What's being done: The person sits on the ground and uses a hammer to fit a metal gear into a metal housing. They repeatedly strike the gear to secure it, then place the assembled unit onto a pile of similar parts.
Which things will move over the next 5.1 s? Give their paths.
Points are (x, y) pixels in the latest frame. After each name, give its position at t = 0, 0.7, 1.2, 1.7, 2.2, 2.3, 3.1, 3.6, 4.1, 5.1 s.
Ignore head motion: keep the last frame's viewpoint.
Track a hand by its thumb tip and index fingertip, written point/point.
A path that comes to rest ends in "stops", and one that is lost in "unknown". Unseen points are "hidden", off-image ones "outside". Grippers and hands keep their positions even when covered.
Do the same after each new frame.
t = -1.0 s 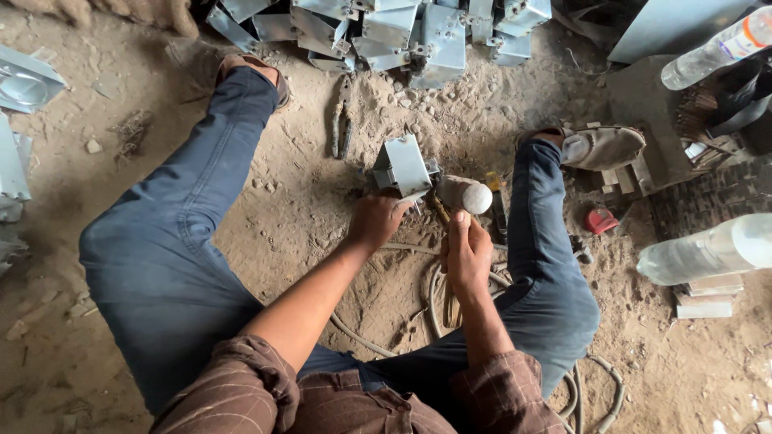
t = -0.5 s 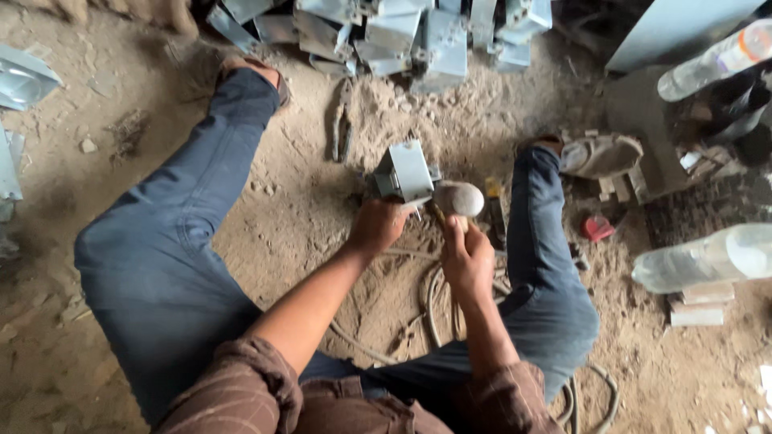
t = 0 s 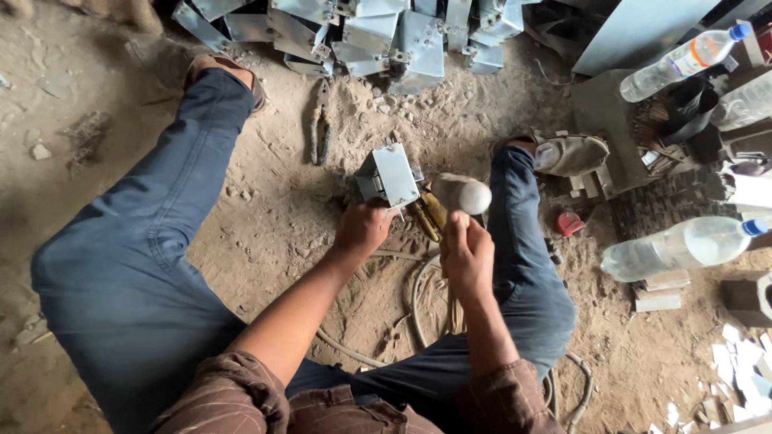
wooden-handled hammer: (458, 217) (447, 221) (446, 208) (448, 230) (428, 224) (435, 217) (454, 238) (456, 240) (435, 227) (453, 197)
sheet-metal housing: (388, 177) (399, 178) (398, 168) (404, 179) (405, 165) (406, 165) (396, 173) (385, 193) stops
left hand: (396, 211)/(393, 207) (398, 209)/(397, 202) (402, 211)/(399, 202) (403, 210)/(399, 205) (409, 204)/(404, 200) (408, 202)/(403, 202) (399, 190)/(397, 184) (394, 158)/(389, 165) (395, 161)/(392, 166) (394, 161)/(387, 170)
right hand: (459, 214)/(446, 232) (441, 220)/(438, 232) (442, 216)/(439, 237) (437, 224)/(440, 241) (423, 223)/(433, 235) (428, 223)/(434, 240) (451, 237)/(438, 257) (458, 238)/(444, 257) (436, 221)/(426, 243) (452, 196)/(440, 218)

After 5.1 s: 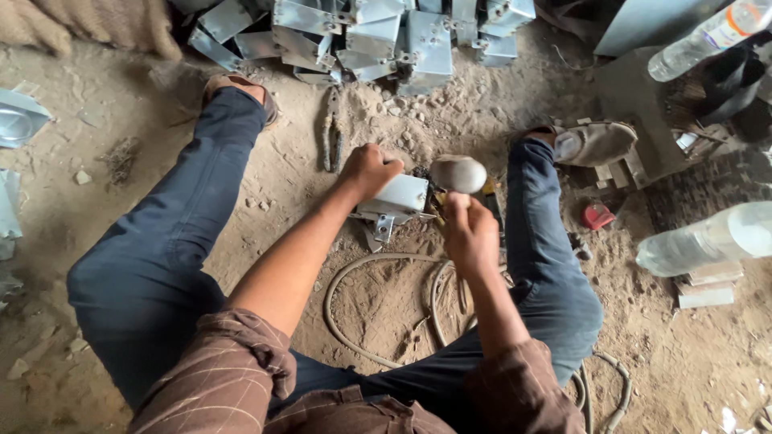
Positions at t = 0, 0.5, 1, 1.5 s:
wooden-handled hammer: (457, 197) (476, 217) (481, 217) (468, 231)
sheet-metal housing: (393, 199) (383, 203) (390, 158) (380, 173)
left hand: (400, 165)/(393, 174) (397, 201)/(392, 191) (399, 204)/(389, 213) (398, 218)/(394, 226)
right hand: (456, 196)/(446, 218) (476, 211)/(464, 240) (482, 213)/(467, 239) (463, 229)/(447, 244)

